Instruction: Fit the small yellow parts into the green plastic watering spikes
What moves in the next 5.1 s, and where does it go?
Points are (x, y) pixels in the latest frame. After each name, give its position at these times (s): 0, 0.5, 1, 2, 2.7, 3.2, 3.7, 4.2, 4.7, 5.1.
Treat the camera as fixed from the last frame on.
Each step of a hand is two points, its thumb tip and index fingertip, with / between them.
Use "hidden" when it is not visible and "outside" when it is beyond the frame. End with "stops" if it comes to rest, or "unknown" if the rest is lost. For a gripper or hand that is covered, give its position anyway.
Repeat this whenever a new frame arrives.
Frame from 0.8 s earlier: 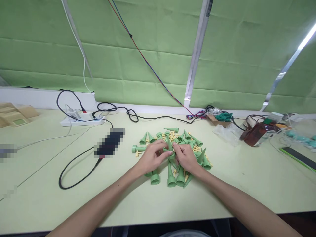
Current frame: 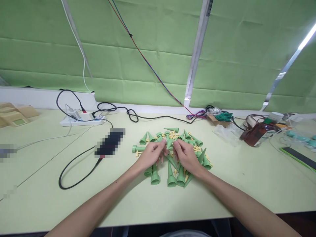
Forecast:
green plastic watering spike: (169, 144) (171, 152) (172, 155) (171, 150) (168, 148) (168, 145) (168, 145) (168, 145) (169, 147) (170, 149)
left hand: (167, 140)/(167, 155) (171, 146)/(168, 158) (174, 152)/(169, 157) (173, 153)/(174, 153) (169, 141)/(171, 153) (171, 145)/(169, 152) (171, 148)/(167, 152) (171, 150)/(165, 152) (172, 151)/(167, 153) (171, 152)/(173, 152)
right hand: (174, 142)/(176, 153) (173, 144)/(176, 154) (175, 144)/(177, 156) (175, 142)/(179, 160) (172, 144)/(175, 155) (170, 146)/(175, 155) (170, 145)/(174, 154) (171, 145)/(174, 155) (173, 142)/(176, 161) (174, 141)/(178, 162)

